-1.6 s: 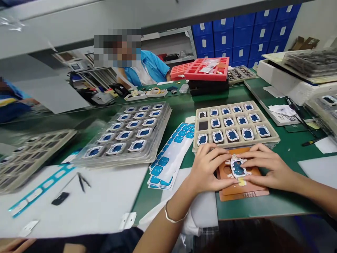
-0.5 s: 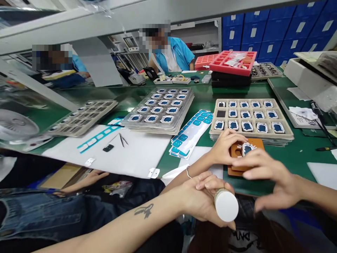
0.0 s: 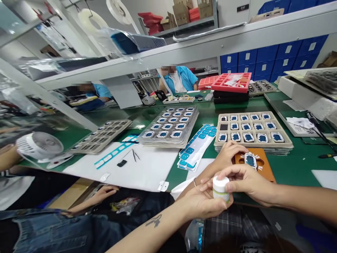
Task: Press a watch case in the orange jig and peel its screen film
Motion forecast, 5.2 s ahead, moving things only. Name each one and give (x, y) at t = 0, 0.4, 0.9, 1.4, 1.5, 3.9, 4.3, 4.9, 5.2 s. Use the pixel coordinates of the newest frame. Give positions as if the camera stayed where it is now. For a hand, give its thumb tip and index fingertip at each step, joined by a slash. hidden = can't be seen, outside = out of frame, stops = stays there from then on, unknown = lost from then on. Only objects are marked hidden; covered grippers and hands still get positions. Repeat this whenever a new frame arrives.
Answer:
small green jar with white lid: (221, 188) (236, 161) (239, 151) (238, 157) (238, 157) hidden hidden hidden hidden
left hand: (214, 165)/(215, 177) (191, 166)/(201, 172) (243, 160)/(238, 143) (239, 158)/(242, 146) (239, 158)/(241, 146) unknown
right hand: (222, 194)/(215, 184) (243, 151)/(233, 152) (242, 141)/(233, 142) (240, 145)/(235, 146) (240, 145)/(235, 146) unknown

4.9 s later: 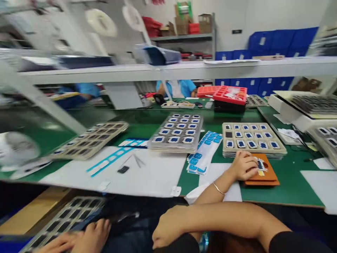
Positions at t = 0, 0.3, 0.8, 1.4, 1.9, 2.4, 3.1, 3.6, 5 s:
white watch case: hidden hidden (258, 164) (261, 162) (260, 161) (258, 160) (263, 149) (229, 133) (229, 135)
right hand: (158, 251)/(159, 246) (253, 182)/(247, 181) (264, 169)/(258, 163) (263, 167)/(262, 155) (267, 162)/(260, 156) (265, 162)/(256, 155) (270, 151)/(270, 151) (230, 133)/(229, 130) (202, 143)/(206, 142)

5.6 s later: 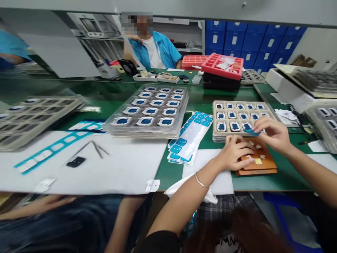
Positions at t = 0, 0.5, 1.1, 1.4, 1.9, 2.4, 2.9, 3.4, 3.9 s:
white watch case: (219, 106) (219, 106) (219, 106) (219, 106) (219, 106) (258, 147) (258, 148) (254, 150) (254, 150)
blue screen film piece: (252, 132) (253, 152) (256, 153) (254, 153) (251, 155) (254, 153) (256, 150) (254, 151) (253, 151)
left hand: (254, 160)/(255, 155) (251, 158)/(251, 156) (256, 166)/(257, 157) (254, 176)/(256, 158) (252, 176)/(255, 158) (244, 145)/(248, 152) (250, 150)/(249, 151) (255, 162)/(250, 144) (255, 162)/(251, 145)
right hand: (253, 133)/(254, 135) (264, 156)/(255, 158) (259, 125)/(253, 128) (227, 109)/(224, 108) (222, 108)/(219, 106) (267, 150)/(262, 150) (263, 154)/(258, 148) (259, 156)/(255, 150) (256, 158)/(255, 148)

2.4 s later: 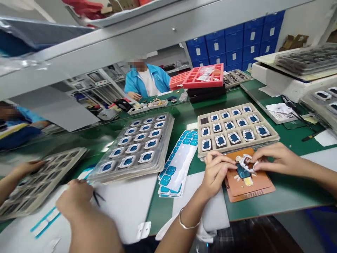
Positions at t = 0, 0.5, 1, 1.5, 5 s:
left hand: (227, 167)/(238, 169) (237, 169)/(239, 168) (248, 181)/(239, 159) (247, 183)/(240, 160) unknown
right hand: (255, 167)/(253, 166) (255, 170)/(248, 163) (250, 175)/(245, 167) (248, 176)/(245, 164) unknown

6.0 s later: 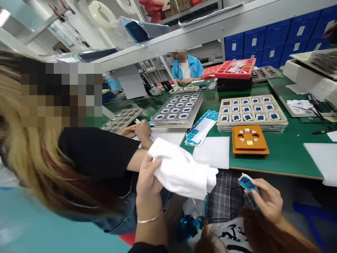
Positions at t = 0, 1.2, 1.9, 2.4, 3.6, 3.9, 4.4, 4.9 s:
white watch case: (247, 183) (250, 176) (256, 89) (254, 91) (252, 96) (252, 92) (249, 94) (251, 96)
blue screen film piece: (247, 184) (250, 177) (257, 90) (255, 92) (252, 97) (249, 95) (246, 100) (250, 101)
white cloth: (182, 171) (202, 160) (205, 141) (209, 109) stops
left hand: (166, 159)/(163, 152) (204, 163)/(205, 152) (252, 102)/(259, 73) (248, 91)/(257, 96) (245, 96)/(243, 111) (246, 94)/(253, 95) (245, 103)/(250, 97) (242, 107)/(255, 100)
right hand: (253, 191)/(250, 185) (256, 179)/(253, 171) (260, 106)/(270, 88) (254, 101)/(267, 89) (251, 105)/(259, 98) (248, 112)/(260, 93) (255, 106)/(258, 93) (258, 98)/(259, 98)

